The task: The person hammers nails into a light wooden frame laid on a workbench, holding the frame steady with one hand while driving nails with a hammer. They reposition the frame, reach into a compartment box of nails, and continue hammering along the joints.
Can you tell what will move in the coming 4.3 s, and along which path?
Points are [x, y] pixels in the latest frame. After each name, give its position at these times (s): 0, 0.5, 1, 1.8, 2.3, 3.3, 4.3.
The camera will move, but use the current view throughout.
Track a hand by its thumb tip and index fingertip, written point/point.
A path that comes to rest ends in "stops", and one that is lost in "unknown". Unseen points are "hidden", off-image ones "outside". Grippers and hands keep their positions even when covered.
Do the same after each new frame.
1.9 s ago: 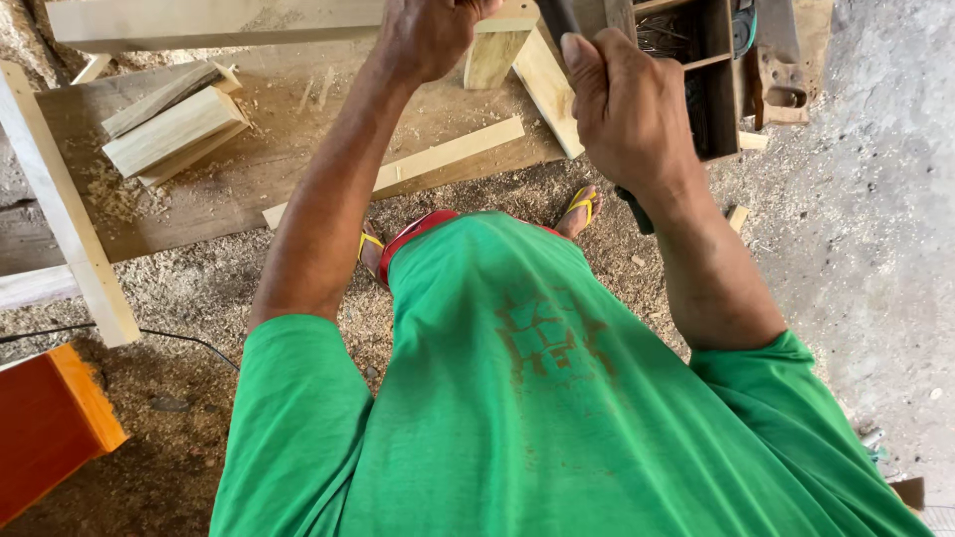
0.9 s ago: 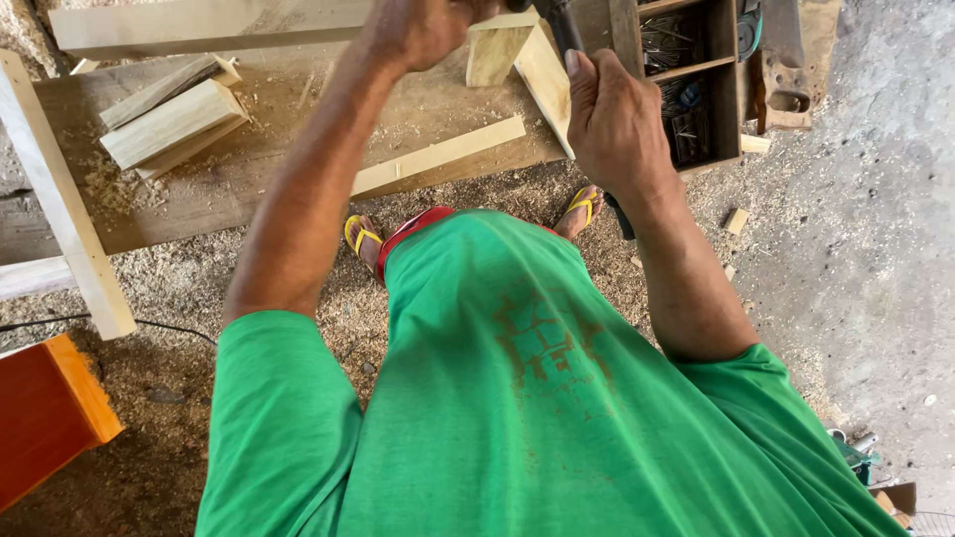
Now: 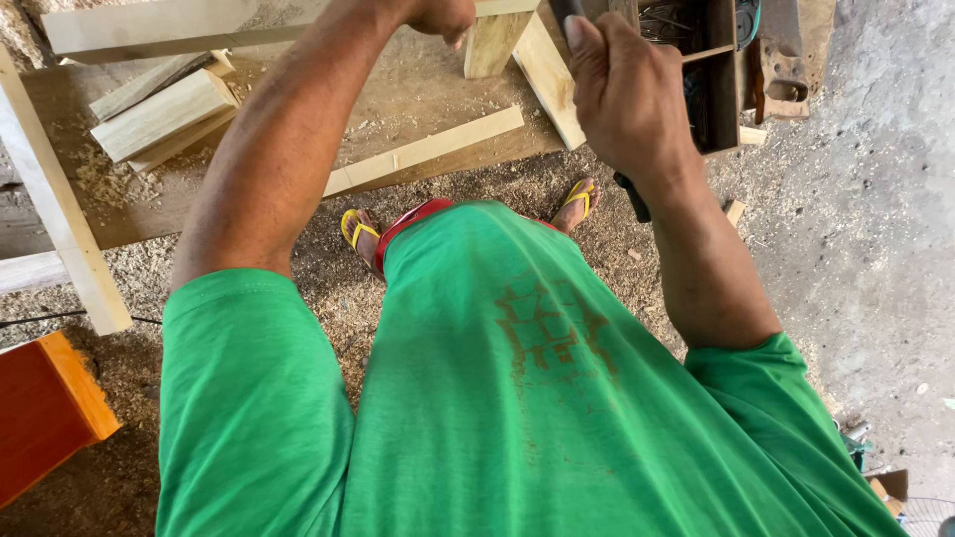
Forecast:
claw hammer with black handle: [582, 45] [599, 31] [629, 21] [573, 67] [543, 35] [657, 14] [870, 86]
left hand: [457, 40]/[448, 26] [467, 40]/[459, 24] [477, 49]/[451, 13] [466, 53]/[452, 19] [466, 53]/[447, 25] [456, 26]/[445, 26] [459, 21]/[456, 15]
right hand: [587, 9]/[584, 57] [599, 5]/[601, 47] [579, 12]/[615, 28] [549, 65]/[557, 67] [479, 43]/[542, 31] [649, 3]/[632, 55] [805, 50]/[723, 49]

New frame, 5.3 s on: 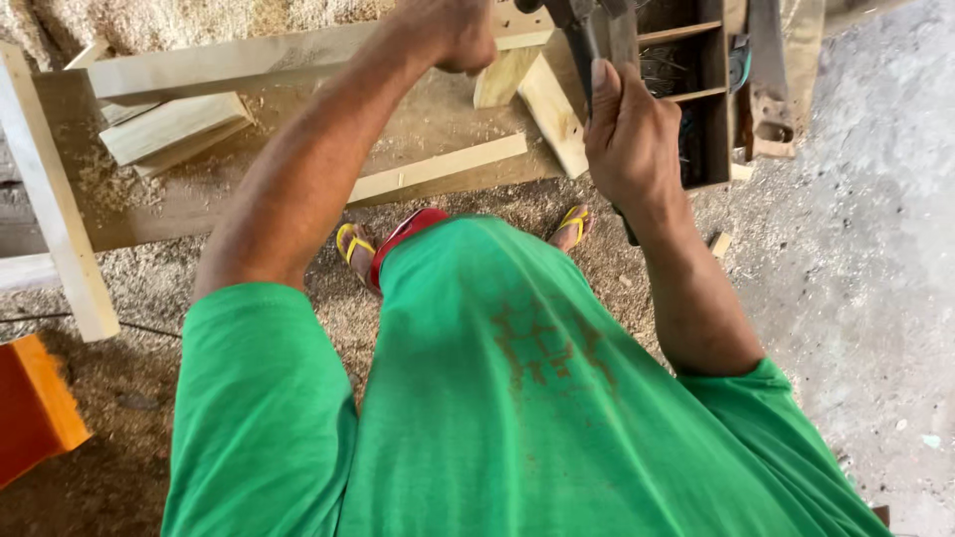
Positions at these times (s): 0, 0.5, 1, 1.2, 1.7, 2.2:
claw hammer with black handle: [586, 67] [581, 68] [561, 70] [644, 65] [675, 75] [612, 62]
left hand: [479, 48]/[495, 23] [442, 58]/[433, 35] [444, 55]/[440, 36] [447, 57]/[442, 38] [450, 54]/[446, 37] [444, 50]/[437, 38]
right hand: [602, 75]/[598, 103] [584, 65]/[584, 105] [569, 75]/[582, 109] [662, 71]/[641, 110] [685, 68]/[647, 110] [609, 71]/[603, 100]

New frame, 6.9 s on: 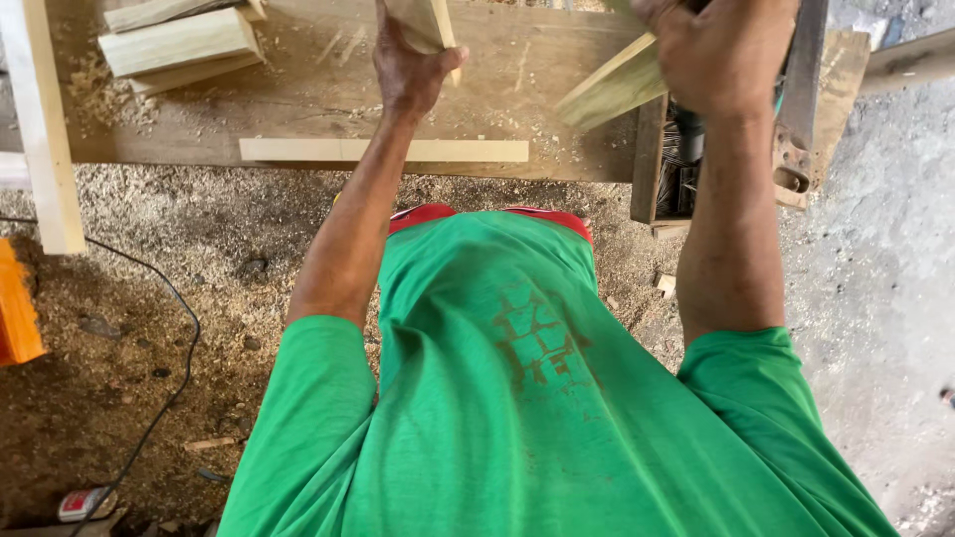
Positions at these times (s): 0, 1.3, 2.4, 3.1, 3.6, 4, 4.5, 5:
claw hammer with black handle: hidden [618, 15] [513, 45] [487, 52] [505, 91] [518, 119] [472, 126] [470, 132]
partly built light wooden frame: [537, 37] [436, 25] outside outside stops
left hand: [467, 50]/outside [386, 43]/outside outside outside outside [420, 5]/outside [425, 31]/[423, 28] [437, 19]/[436, 24]

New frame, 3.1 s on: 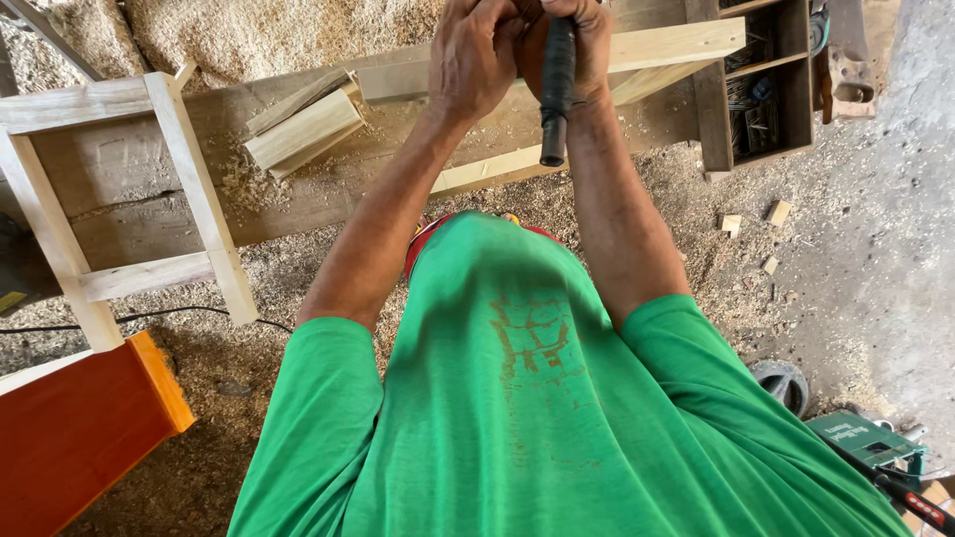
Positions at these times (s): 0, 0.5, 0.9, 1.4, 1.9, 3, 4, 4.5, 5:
claw hammer with black handle: [558, 67] [577, 95] [590, 115] [567, 135] [568, 140] [547, 117] [533, 113] [563, 113] [775, 244]
partly built light wooden frame: [615, 51] [615, 51] [615, 51] [615, 51] [615, 51] [615, 51] [578, 68] [544, 67] [557, 67]
left hand: [515, 22]/[513, 19] [439, 10]/[444, 19] [484, 44]/[490, 37] [494, 65]/[494, 63] [501, 51]/[502, 56] [496, 51]/[493, 64] [504, 74]/[492, 29] [496, 71]/[493, 37] [480, 89]/[480, 49]

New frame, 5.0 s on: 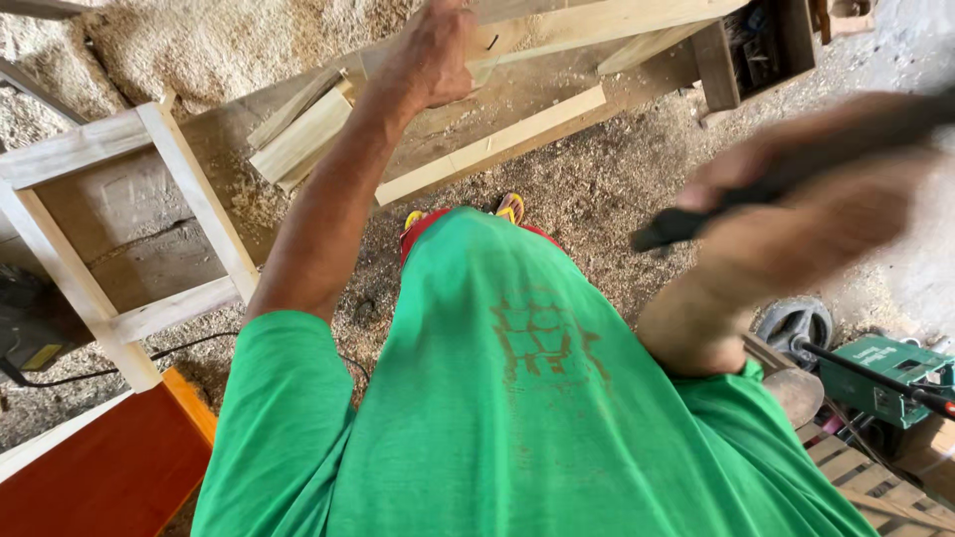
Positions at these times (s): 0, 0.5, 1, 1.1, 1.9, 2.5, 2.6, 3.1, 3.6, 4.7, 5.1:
claw hammer with black handle: [821, 157] [739, 104] [631, 65] [828, 125] [625, 66] [570, 86] [572, 85] [570, 87] [572, 87] [567, 77] [557, 61]
partly built light wooden frame: [552, 33] [552, 23] [544, 17] [542, 13] [556, 15] [523, 38] [522, 39] [524, 41] [525, 41] [543, 41] [532, 32]
left hand: [473, 71]/[468, 30] [452, 68]/[447, 48] [444, 56]/[443, 48] [446, 37]/[443, 46] [438, 57]/[439, 38] [429, 55]/[435, 22] [426, 53]/[431, 26] [438, 58]/[427, 33] [437, 56]/[426, 42] [445, 58]/[448, 33] [442, 56]/[436, 33]
right hand: [841, 136]/[739, 147] [792, 69]/[719, 101] [663, 66]/[637, 94] [820, 83]/[753, 109] [649, 42]/[614, 89] [579, 65]/[572, 106] [580, 64]/[571, 106] [577, 68]/[570, 108] [579, 65]/[571, 106] [572, 56]/[570, 94] [561, 38]/[565, 80]

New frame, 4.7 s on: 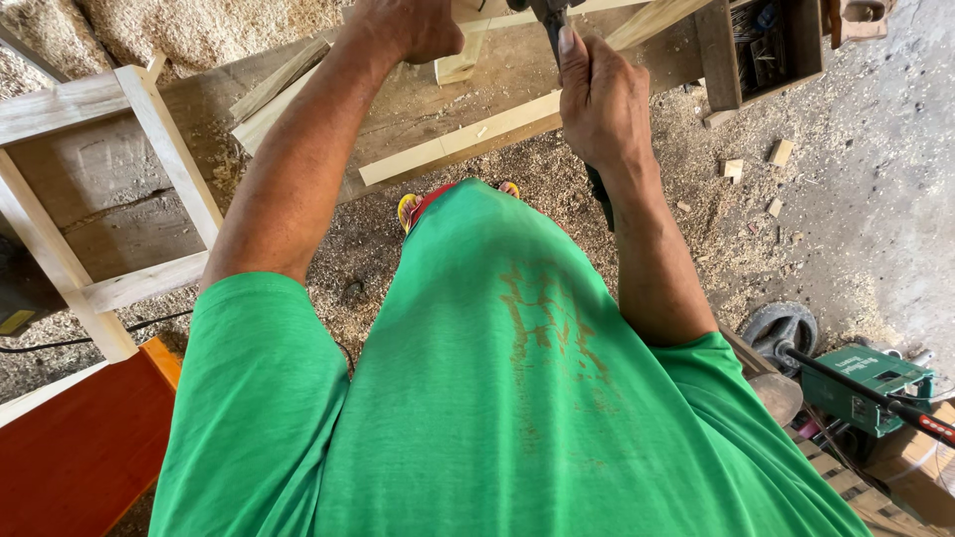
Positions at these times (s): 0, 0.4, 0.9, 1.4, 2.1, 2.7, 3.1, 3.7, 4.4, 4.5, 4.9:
claw hammer with black handle: [564, 60] [554, 42] [556, 49] [553, 39] [650, 31] outside [552, 20] [553, 35] [546, 32] stops
partly built light wooden frame: [530, 15] [521, 3] [523, 4] outside outside outside outside outside outside stops
left hand: [443, 32]/[447, 6] [439, 29]/[434, 4] [434, 24]/outside [436, 29]/outside [447, 24]/outside [440, 25]/[419, 3] [443, 20]/outside [423, 28]/[415, 9] stops
right hand: [570, 37]/[566, 78] [560, 17]/[562, 63] [564, 26]/[558, 75] [560, 12]/[557, 63] outside/[643, 38] outside/[572, 4] outside/[558, 47] [555, 9]/[557, 57] [549, 4]/[548, 54] stops

